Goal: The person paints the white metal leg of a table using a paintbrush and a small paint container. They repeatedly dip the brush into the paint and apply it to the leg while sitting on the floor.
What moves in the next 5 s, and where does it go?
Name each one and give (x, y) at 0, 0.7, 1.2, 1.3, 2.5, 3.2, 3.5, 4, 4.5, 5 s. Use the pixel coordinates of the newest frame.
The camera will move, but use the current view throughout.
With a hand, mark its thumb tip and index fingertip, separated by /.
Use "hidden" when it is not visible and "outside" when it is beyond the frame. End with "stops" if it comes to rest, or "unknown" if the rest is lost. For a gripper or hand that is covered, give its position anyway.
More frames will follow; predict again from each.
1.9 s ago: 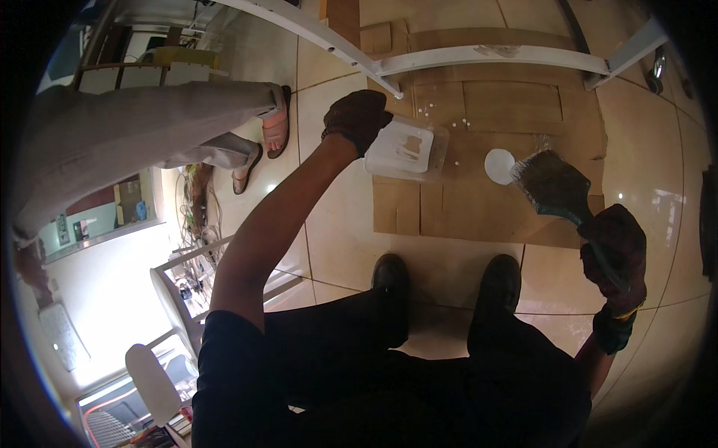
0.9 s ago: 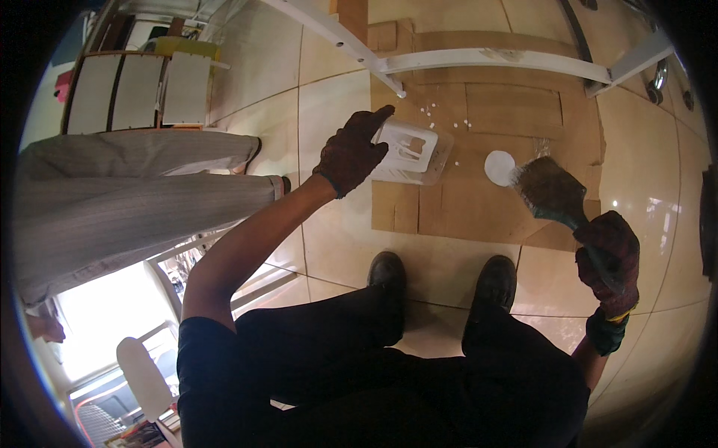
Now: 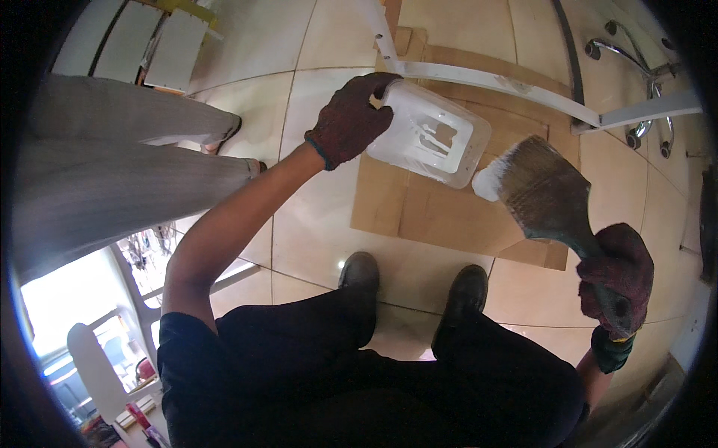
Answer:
clear plastic paint container: (431, 134) (478, 122) (471, 120) (463, 120) (457, 126) (450, 143) (444, 143) (436, 145) (440, 136) (454, 132)
wide paintbrush with green handle: (561, 213) (521, 184) (504, 181) (499, 179) (540, 188) (545, 202) (533, 206) (534, 191) (531, 181) (539, 178)
left hand: (382, 111)/(389, 82) (447, 78)/(455, 47) (452, 78)/(462, 46) (442, 80)/(451, 48) (423, 81)/(431, 52) (421, 110)/(432, 78) (408, 113)/(418, 82) (392, 125)/(395, 95) (397, 121)/(399, 93) (408, 114)/(411, 84)
right hand: (576, 281)/(582, 258) (544, 243)/(534, 226) (544, 242)/(522, 227) (541, 239)/(518, 224) (575, 250)/(584, 224) (603, 194)/(587, 190) (589, 200)/(573, 199) (584, 191)/(570, 188) (586, 182)/(572, 180) (594, 183)/(579, 179)

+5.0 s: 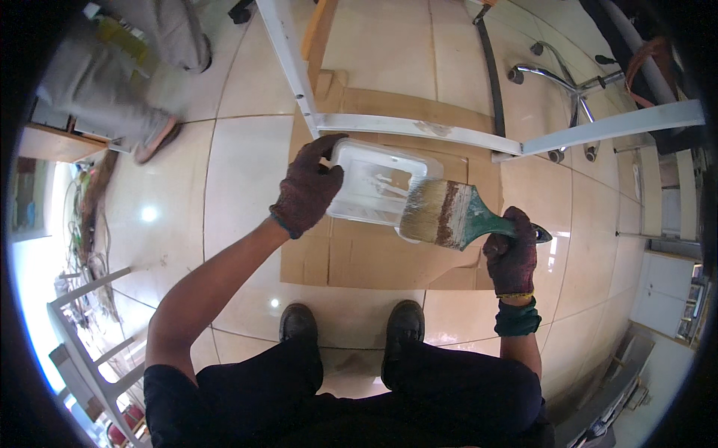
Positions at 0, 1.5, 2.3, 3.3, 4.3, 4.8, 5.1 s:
clear plastic paint container: (381, 184) (344, 198) (344, 205) (339, 211) (344, 217) stops
wide paintbrush with green handle: (467, 217) (476, 150) (446, 145) (403, 141) (430, 134) (391, 126) (376, 119)
left hand: (336, 168)/(339, 137) (300, 186)/(303, 156) (304, 192)/(306, 163) (300, 198)/(304, 169) (310, 201)/(313, 172) stops
right hand: (522, 215)/(507, 213) (519, 144)/(507, 145) (474, 140)/(471, 134) (414, 131)/(416, 125) (464, 113)/(461, 118) (423, 99)/(421, 107) (404, 93)/(408, 103)

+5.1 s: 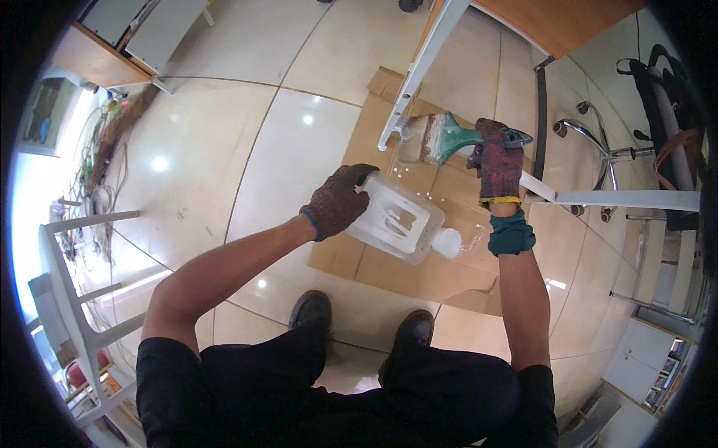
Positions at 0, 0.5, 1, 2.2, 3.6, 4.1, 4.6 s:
clear plastic paint container: (393, 220) (396, 220) (394, 220) (396, 225) (405, 226) (419, 227) (419, 226)
wide paintbrush with green handle: (451, 138) (453, 135) (459, 134) (544, 191) (547, 197) (554, 204) (568, 214)
left hand: (363, 196)/(373, 170) (366, 195)/(375, 170) (366, 195)/(375, 170) (365, 199)/(377, 173) (375, 199)/(384, 173) (389, 199)/(398, 173) (389, 198)/(397, 176)
right hand: (484, 124)/(481, 133) (490, 116)/(483, 125) (499, 126)/(493, 132) (539, 181)/(543, 177) (574, 193)/(569, 195) (556, 201)/(560, 195) (576, 207)/(578, 202)

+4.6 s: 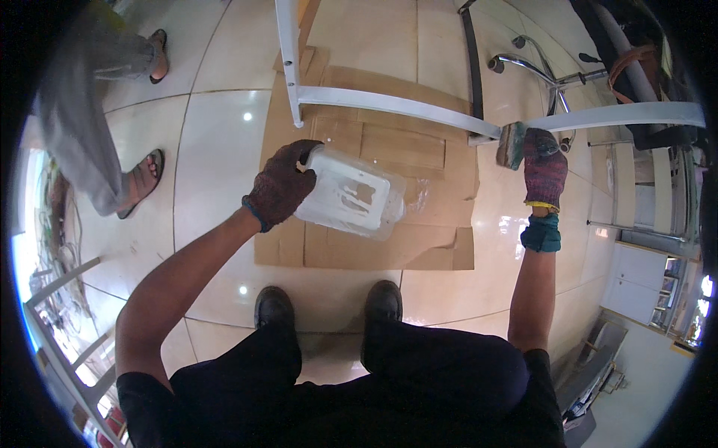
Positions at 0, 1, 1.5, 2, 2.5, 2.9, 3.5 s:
clear plastic paint container: (350, 194) (354, 196) (354, 194) (336, 192) (300, 181) (287, 155) (289, 159)
wide paintbrush with green handle: (518, 146) (516, 147) (520, 141) (502, 189) (483, 205) (486, 190) (477, 191)
left hand: (310, 174)/(315, 148) (313, 175)/(321, 146) (313, 173)/(322, 144) (291, 170)/(298, 141) (253, 161)/(264, 126) (243, 124)/(263, 87) (246, 127)/(267, 92)
right hand: (525, 136)/(528, 131) (527, 133)/(531, 134) (529, 134)/(531, 134) (536, 189)/(529, 187) (524, 222)/(514, 212) (532, 209)/(520, 195) (519, 212)/(508, 194)

